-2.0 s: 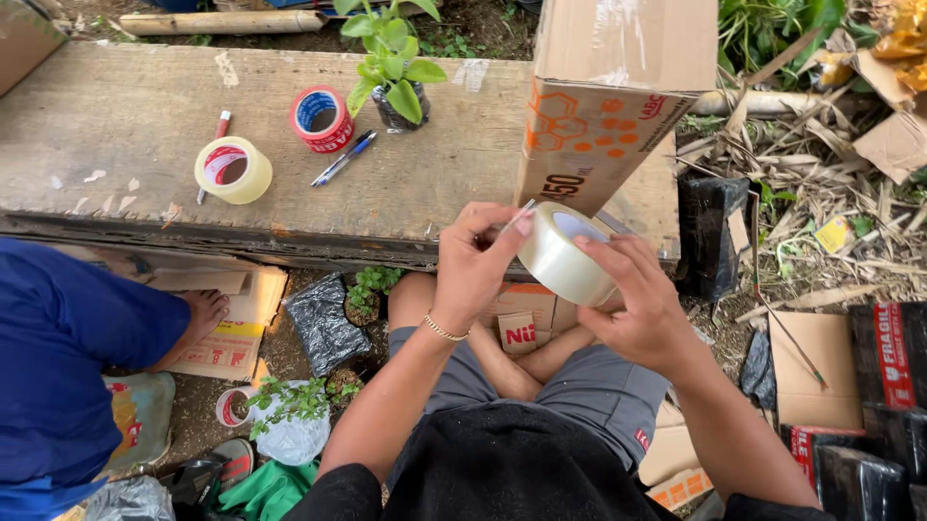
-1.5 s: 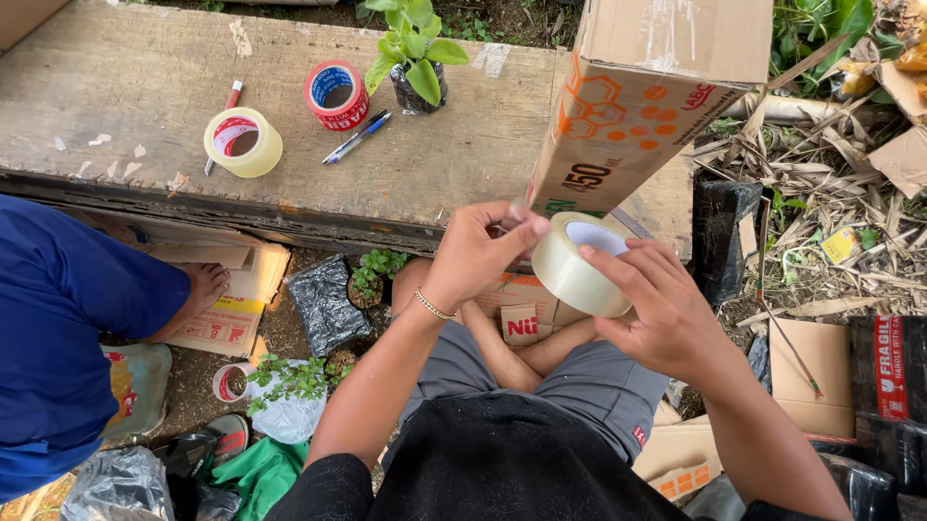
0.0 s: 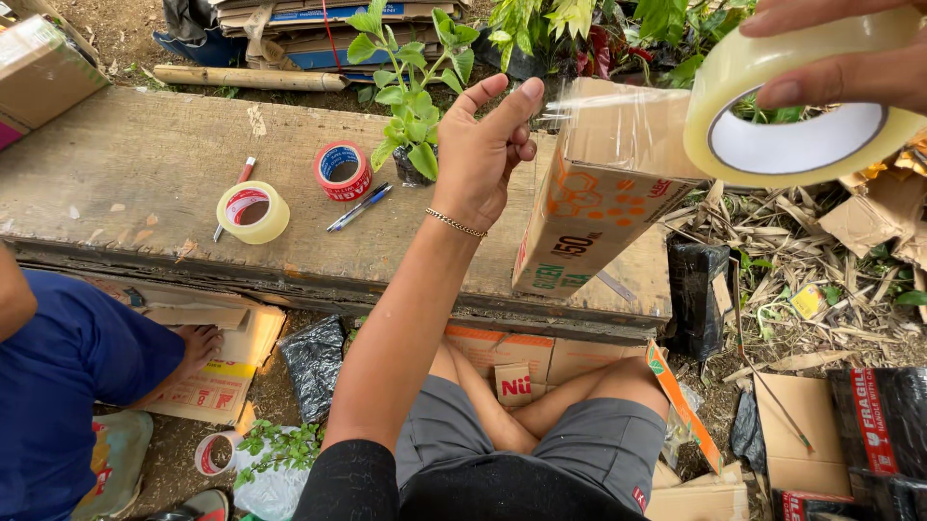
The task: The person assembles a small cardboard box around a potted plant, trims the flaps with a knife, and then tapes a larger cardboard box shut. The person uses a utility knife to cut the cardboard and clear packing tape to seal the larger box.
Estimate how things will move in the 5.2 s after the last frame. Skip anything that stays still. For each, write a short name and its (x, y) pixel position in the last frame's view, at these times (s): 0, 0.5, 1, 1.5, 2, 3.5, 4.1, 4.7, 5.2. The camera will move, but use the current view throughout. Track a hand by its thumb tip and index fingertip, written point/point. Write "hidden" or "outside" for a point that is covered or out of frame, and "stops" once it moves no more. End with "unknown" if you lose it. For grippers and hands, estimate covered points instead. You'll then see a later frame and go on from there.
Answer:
clear packing tape roll with white core: (804, 98) (805, 99) (806, 109) (812, 112) (814, 110) (816, 171) (761, 212) (695, 270) (632, 295)
tall cardboard box with orange print: (608, 185) (608, 185) (606, 199) (607, 198) (604, 201) (655, 204) (661, 208) (648, 216) (642, 206)
left hand: (531, 90)/(509, 80) (537, 103)/(514, 94) (561, 139)/(531, 144) (561, 164)/(532, 176) (550, 80)/outside (646, 230)/(672, 35) (642, 236)/(670, 48) (601, 228)/(693, 91) (634, 160)/(703, 71)
right hand: (771, 111)/(761, 46) (762, 101)/(746, 52) (764, 114)/(796, 10) (793, 102)/(849, 33) (796, 102)/(847, 34) (803, 158)/(802, 104) (754, 218)/(759, 170) (716, 275)/(731, 215) (652, 323)/(659, 258)

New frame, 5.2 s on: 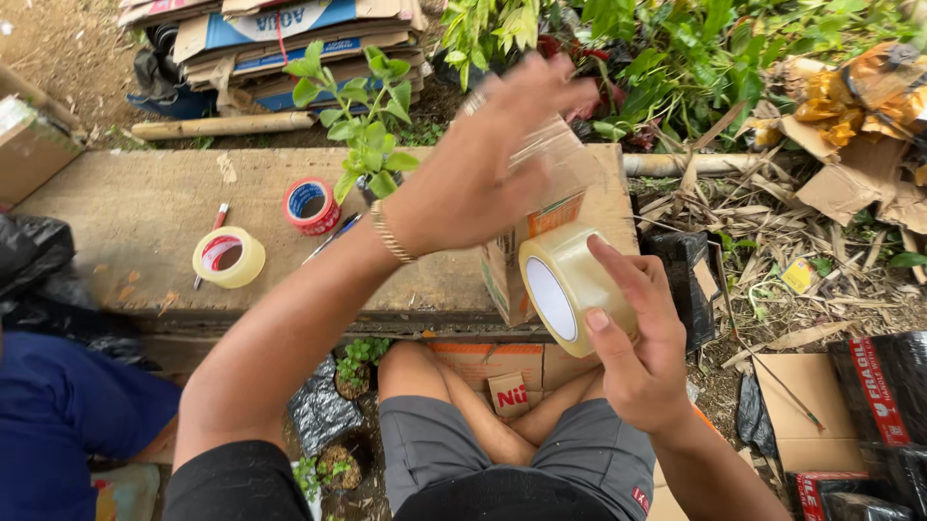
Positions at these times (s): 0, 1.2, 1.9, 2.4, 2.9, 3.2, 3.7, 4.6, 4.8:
clear packing tape roll with white core: (575, 289) (548, 312) (533, 323) (548, 314) (552, 300) (546, 325) (534, 358) (538, 305) (529, 303)
tall cardboard box with orange print: (533, 203) (545, 191) (536, 154) (551, 147) (549, 155) (553, 178) (551, 226) (524, 167) (524, 167)
thin metal utility knife blade: (595, 284) (595, 284) (595, 284) (595, 284) (595, 284) (599, 296) (582, 262) (508, 118) (505, 114)
left hand: (551, 158)/(595, 67) (638, 164)/(572, 101) (645, 198)/(554, 183) (640, 226)/(569, 162) (650, 218)/(573, 173) (648, 246)/(576, 177) (553, 296)/(481, 242) (537, 288)/(504, 256) (527, 279)/(524, 248)
right hand: (597, 315)/(596, 250) (544, 372)/(527, 332) (554, 359)/(527, 317) (555, 337)/(531, 309) (595, 311)/(598, 294) (592, 296)/(606, 288) (588, 279)/(595, 276) (547, 134)/(539, 125) (543, 126)/(532, 117)

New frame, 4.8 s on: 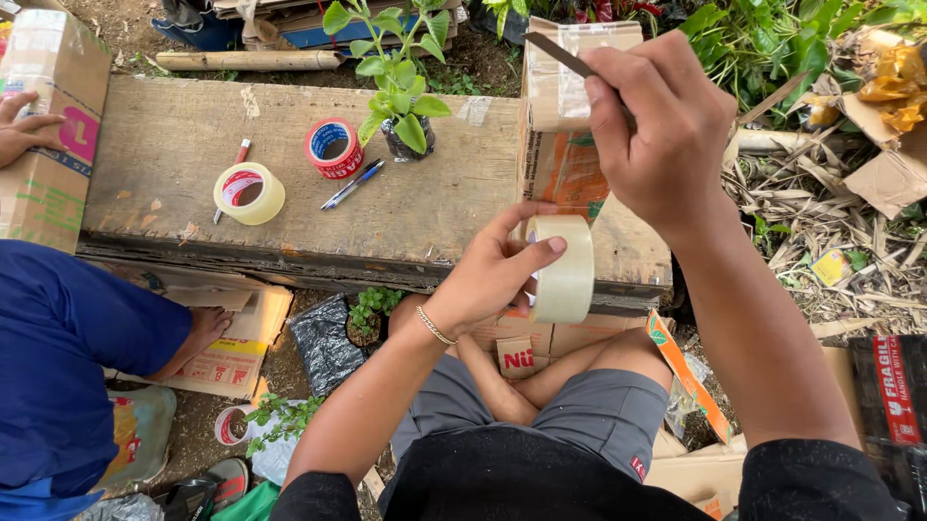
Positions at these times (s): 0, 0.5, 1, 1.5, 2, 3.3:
clear packing tape roll with white core: (559, 269) (556, 271) (556, 274) (554, 274) (557, 273) (510, 277)
thin metal utility knife blade: (565, 58) (587, 130) (605, 188) (617, 189) (615, 234) (601, 252)
left hand: (561, 244)/(559, 212) (558, 226)/(586, 212) (561, 227)/(589, 218) (554, 224)/(583, 219) (556, 226)/(585, 218) (537, 231)/(560, 234)
right hand: (606, 75)/(597, 63) (678, 138)/(659, 130) (668, 206)/(630, 197) (672, 201)/(641, 200) (619, 239)/(619, 233) (530, 188)/(597, 100)

